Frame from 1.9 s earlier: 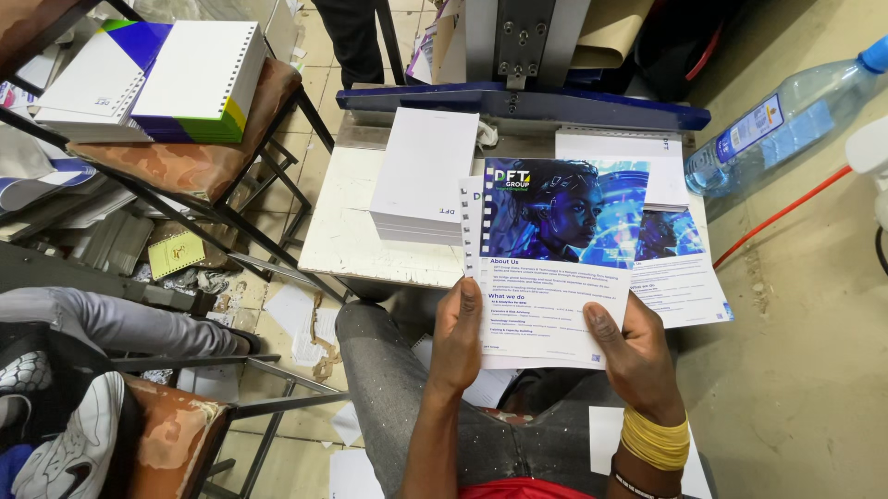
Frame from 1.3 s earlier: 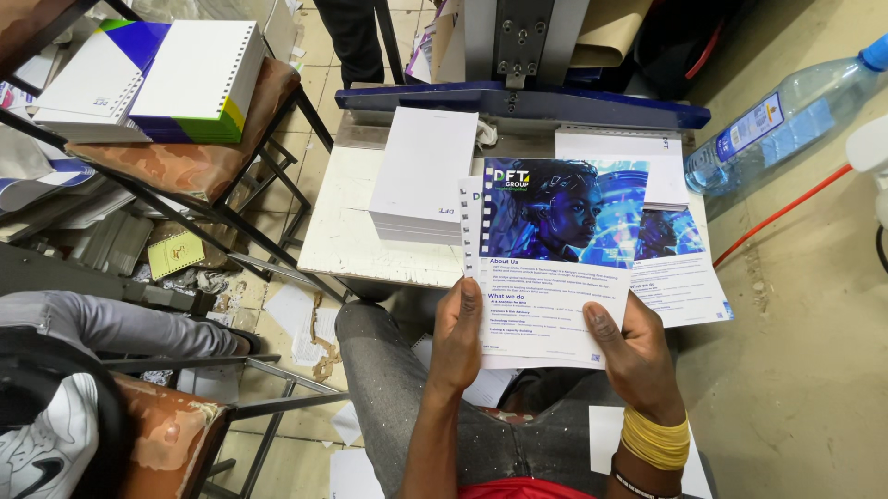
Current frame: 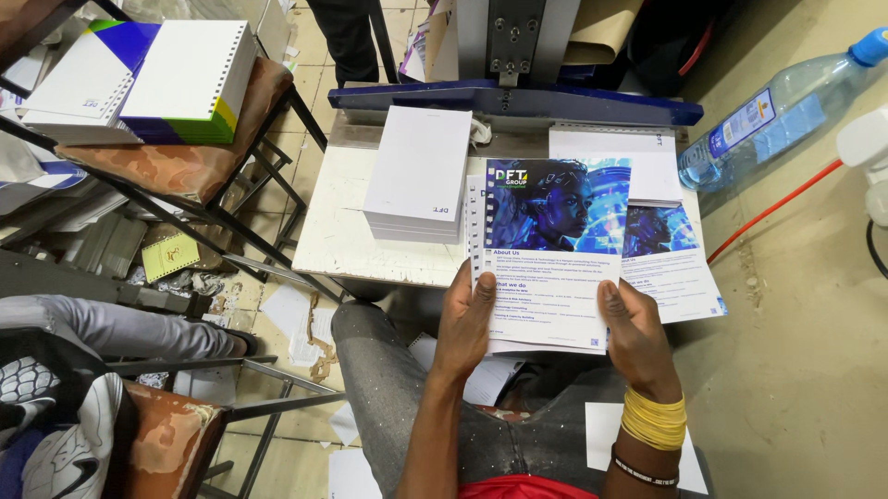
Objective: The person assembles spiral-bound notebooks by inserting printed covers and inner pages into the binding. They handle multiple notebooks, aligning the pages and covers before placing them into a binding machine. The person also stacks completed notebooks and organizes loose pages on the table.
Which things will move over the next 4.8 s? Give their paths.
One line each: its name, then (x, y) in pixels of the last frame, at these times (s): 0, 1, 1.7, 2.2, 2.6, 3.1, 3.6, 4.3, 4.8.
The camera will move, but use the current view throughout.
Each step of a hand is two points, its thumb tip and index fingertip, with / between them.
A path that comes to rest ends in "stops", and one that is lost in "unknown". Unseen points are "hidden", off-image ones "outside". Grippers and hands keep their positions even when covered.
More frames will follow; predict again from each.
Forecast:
blue printed DFT insert sheet: (554, 252) (563, 249) (564, 250) (565, 248) (566, 248) (565, 247) (632, 221) (556, 240) (569, 262)
bundle of white punched pages: (533, 265) (535, 262) (533, 263) (532, 263) (532, 263) (531, 261) (526, 256) (517, 253) (505, 259)
left hand: (490, 269)/(514, 268) (487, 274)/(511, 259) (486, 273)/(512, 264) (482, 274)/(511, 266) (479, 274)/(511, 263) (478, 269)/(509, 259) (479, 273)/(497, 251) (475, 268)/(509, 267) (508, 295)/(494, 264)
right hand: (616, 292)/(592, 323) (613, 274)/(583, 310) (609, 274)/(582, 306) (614, 280)/(589, 310) (613, 278)/(584, 302) (613, 273)/(579, 291) (679, 288)/(675, 282) (547, 308)/(552, 293) (546, 310)/(532, 294)

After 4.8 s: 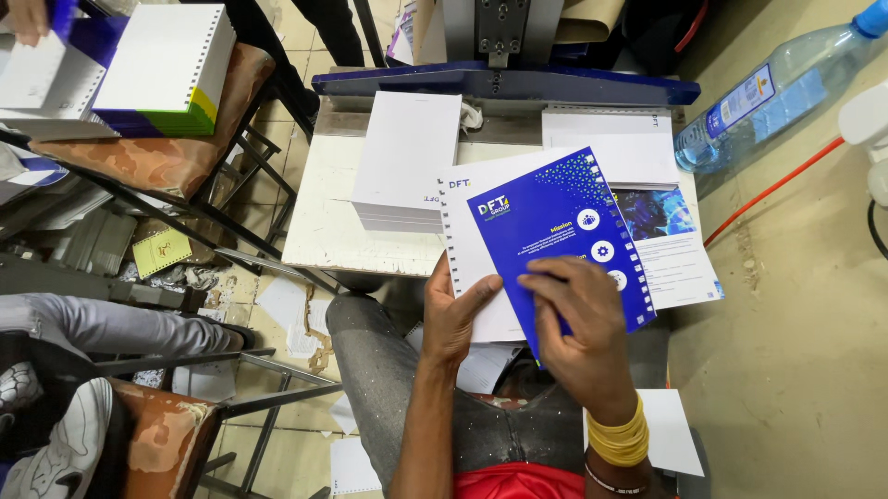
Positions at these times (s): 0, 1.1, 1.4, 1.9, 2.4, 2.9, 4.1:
blue printed DFT insert sheet: (562, 252) (547, 255) (545, 255) (542, 257) (545, 257) (547, 255) (550, 248)
bundle of white punched pages: (497, 249) (480, 245) (475, 243) (471, 243) (472, 244) (475, 246) (482, 252)
left hand: (500, 287)/(486, 255) (495, 280)/(470, 266) (491, 280)/(465, 267) (485, 279)/(461, 267) (484, 279)/(460, 265) (486, 280)/(463, 264) (492, 281)/(470, 267)
right hand: (538, 301)/(524, 286) (630, 289)/(625, 268) (620, 290)/(612, 270) (609, 288)/(598, 277) stops

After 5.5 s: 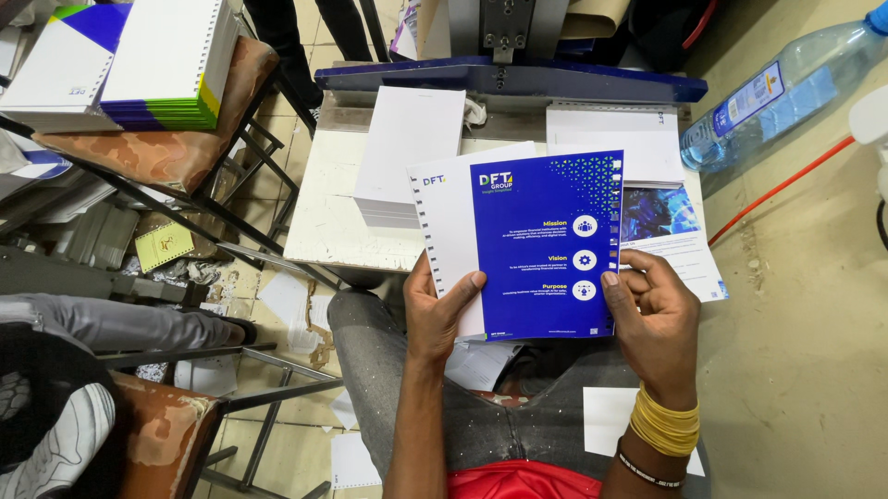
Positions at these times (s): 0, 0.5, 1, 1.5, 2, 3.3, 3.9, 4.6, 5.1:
right hand: (614, 285)/(611, 263) (611, 285)/(609, 263) (608, 286)/(608, 264) (603, 283)/(604, 263) (605, 282)/(605, 260) (605, 284)/(603, 253) (599, 287)/(607, 242) (597, 290)/(613, 235) (593, 292)/(614, 235)

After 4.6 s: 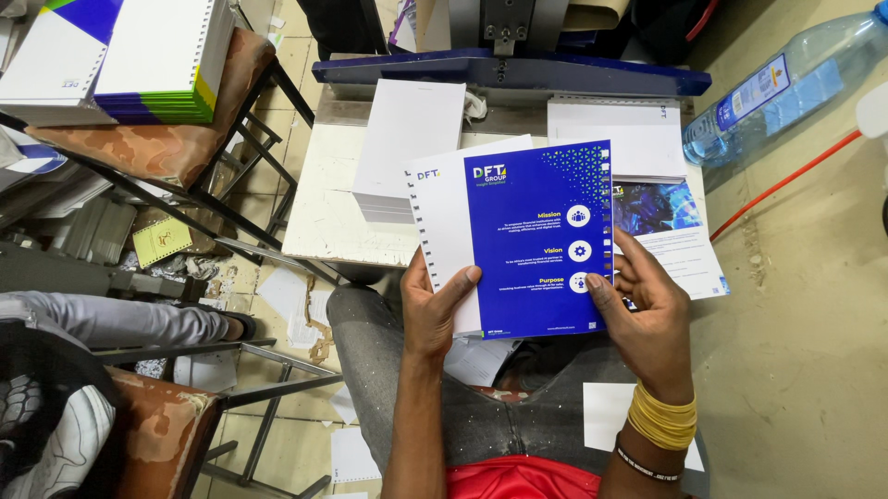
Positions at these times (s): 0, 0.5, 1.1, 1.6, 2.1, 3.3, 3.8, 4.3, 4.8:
left hand: (483, 271)/(462, 257) (483, 270)/(462, 256) (482, 269)/(461, 257) (480, 270)/(459, 256) (481, 270)/(458, 257) (471, 273)/(453, 242) stops
right hand: (599, 286)/(615, 231) (594, 288)/(617, 231) (594, 290)/(619, 230) (592, 291)/(620, 232) (591, 290)/(619, 232) (549, 335)/(601, 237) (534, 354)/(588, 241) (532, 352)/(578, 243) (526, 345)/(568, 243)

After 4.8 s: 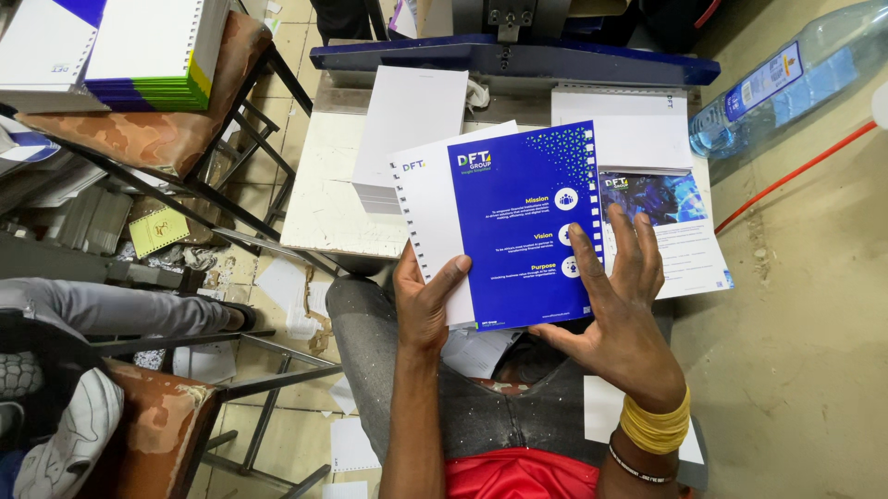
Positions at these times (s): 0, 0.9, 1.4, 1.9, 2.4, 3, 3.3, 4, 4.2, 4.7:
blue printed DFT insert sheet: (527, 227) (519, 222) (523, 221) (643, 185) (579, 205) (525, 270) (534, 214) (530, 228) (521, 216) (423, 269)
bundle of white punched pages: (463, 225) (458, 222) (460, 223) (458, 213) (464, 223) (525, 264) (545, 204) (535, 220) (522, 217) (515, 255)
left hand: (467, 267)/(449, 235) (462, 263)/(443, 230) (465, 262)/(446, 230) (454, 252)/(434, 236) (460, 261)/(442, 226) (495, 272)/(487, 242) (503, 214)/(482, 180) (497, 213)/(487, 203) (478, 208)/(469, 198) (473, 299)/(467, 285)
right hand: (528, 339)/(573, 236) (526, 348)/(560, 243) (526, 334)/(548, 243) (679, 268)/(626, 265) (548, 299)/(518, 297) (619, 261)/(578, 276) (579, 221)/(565, 201) (581, 230)/(563, 199) (587, 246)/(550, 237) (560, 267)/(540, 254)

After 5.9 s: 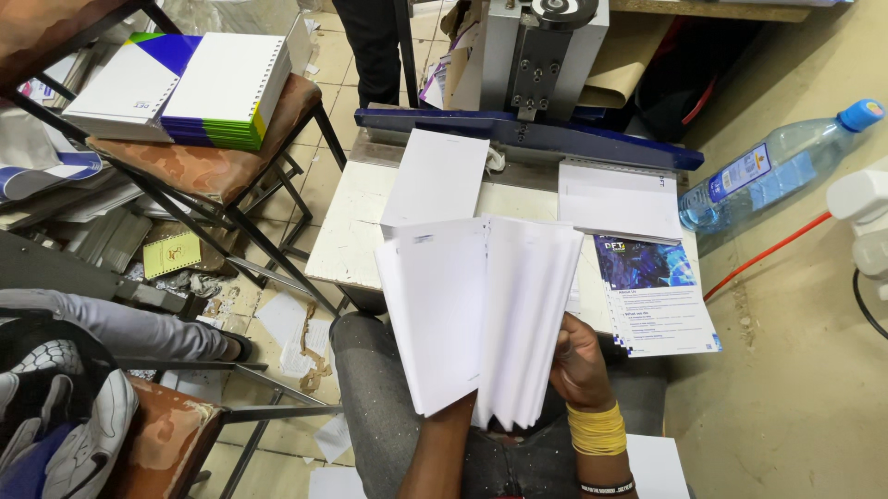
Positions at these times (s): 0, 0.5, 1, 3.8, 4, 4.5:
bundle of white punched pages: (481, 319) (477, 323) (500, 302) hidden hidden hidden
left hand: (485, 353)/(479, 348) (441, 338)/(449, 316) (457, 284)/(464, 296) (495, 290)/(501, 286) (505, 281)/(510, 283) (527, 300)/(508, 264)
right hand: (566, 340)/(540, 331) (566, 345)/(543, 358) (581, 354)/(536, 310) unknown

